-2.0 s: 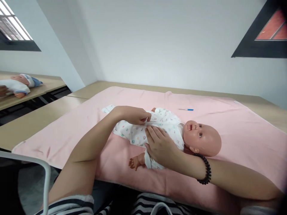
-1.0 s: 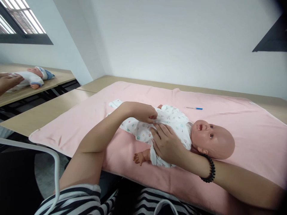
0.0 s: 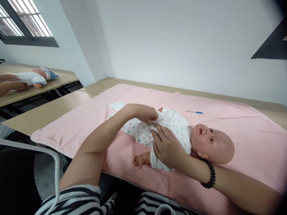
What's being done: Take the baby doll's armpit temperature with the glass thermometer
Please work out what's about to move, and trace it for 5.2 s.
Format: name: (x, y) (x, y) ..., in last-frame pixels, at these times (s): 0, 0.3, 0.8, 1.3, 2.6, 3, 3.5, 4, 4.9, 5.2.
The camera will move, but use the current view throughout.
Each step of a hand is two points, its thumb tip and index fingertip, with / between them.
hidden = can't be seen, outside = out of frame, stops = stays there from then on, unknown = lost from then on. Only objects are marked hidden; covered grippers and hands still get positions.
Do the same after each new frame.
left hand: (150, 123)/(149, 123) (150, 121)/(151, 122) (151, 123)/(153, 124) (151, 123)/(148, 123) (141, 119)/(143, 117) (138, 114)/(140, 113) (123, 114)/(123, 111) (123, 115)/(122, 110) (135, 112)/(137, 109) (135, 116)/(138, 111)
right hand: (153, 143)/(152, 131) (153, 143)/(152, 130) (153, 143)/(154, 126) (153, 143)/(154, 127) (155, 145)/(150, 133) (154, 148)/(150, 142) (148, 167)/(142, 159) (151, 151)/(152, 146) (147, 157)/(149, 156) (147, 158)/(150, 157)

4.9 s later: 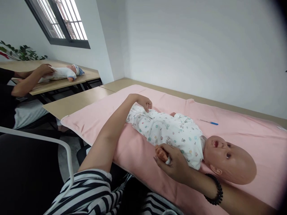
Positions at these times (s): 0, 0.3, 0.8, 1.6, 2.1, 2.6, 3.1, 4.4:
left hand: (148, 112)/(150, 109) (147, 116)/(150, 112) (146, 108)/(151, 106) (145, 115)/(149, 114) (145, 112)/(147, 111) (148, 111)/(149, 111) (144, 113)/(148, 113) (148, 118)/(152, 115)

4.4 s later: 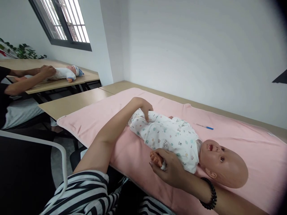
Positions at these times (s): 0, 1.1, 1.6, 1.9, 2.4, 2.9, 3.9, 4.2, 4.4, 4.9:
left hand: (146, 121)/(150, 118) (132, 103)/(132, 101) (129, 99)/(132, 98) (129, 89)/(133, 84) (86, 45)/(96, 47) (108, 66)/(105, 64) (99, 58)/(104, 62) unknown

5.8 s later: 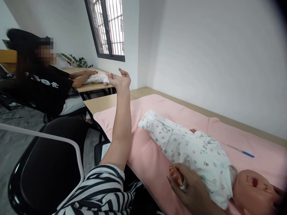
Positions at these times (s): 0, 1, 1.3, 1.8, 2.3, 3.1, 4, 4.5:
left hand: (109, 73)/(111, 72) (109, 73)/(112, 72) (108, 76)/(112, 74) (108, 73)/(111, 71) (107, 76)/(110, 72) (108, 75)/(110, 71) (116, 65)/(117, 61) (117, 69)/(114, 63)

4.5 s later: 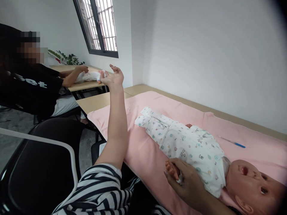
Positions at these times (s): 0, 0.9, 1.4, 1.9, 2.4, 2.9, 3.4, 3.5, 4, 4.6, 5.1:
right hand: (169, 172)/(167, 167) (168, 173)/(168, 169) (169, 172)/(168, 169) (169, 172)/(168, 169) (168, 173)/(168, 169) (169, 173)/(168, 170) (169, 173)/(169, 170) (169, 173)/(168, 169) (168, 173)/(168, 168) (168, 169)/(169, 162) (173, 165)/(173, 158)

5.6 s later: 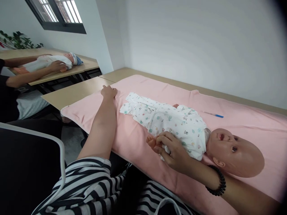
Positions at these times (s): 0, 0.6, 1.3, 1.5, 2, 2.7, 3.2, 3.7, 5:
left hand: (114, 89)/(110, 89) (114, 89)/(110, 89) (131, 77)/(126, 70) (157, 120)/(171, 116) (165, 134)/(159, 137) (157, 144)/(155, 144) (163, 151)/(169, 153) (163, 147)/(159, 150) (167, 148)/(158, 147)
right hand: (158, 148)/(158, 148) (166, 160)/(164, 157) (163, 148)/(168, 151) (169, 141)/(167, 141) (166, 150)/(165, 148) (161, 152)/(164, 139) (170, 155)/(170, 152) (173, 153)/(171, 156) (175, 150)/(171, 152)

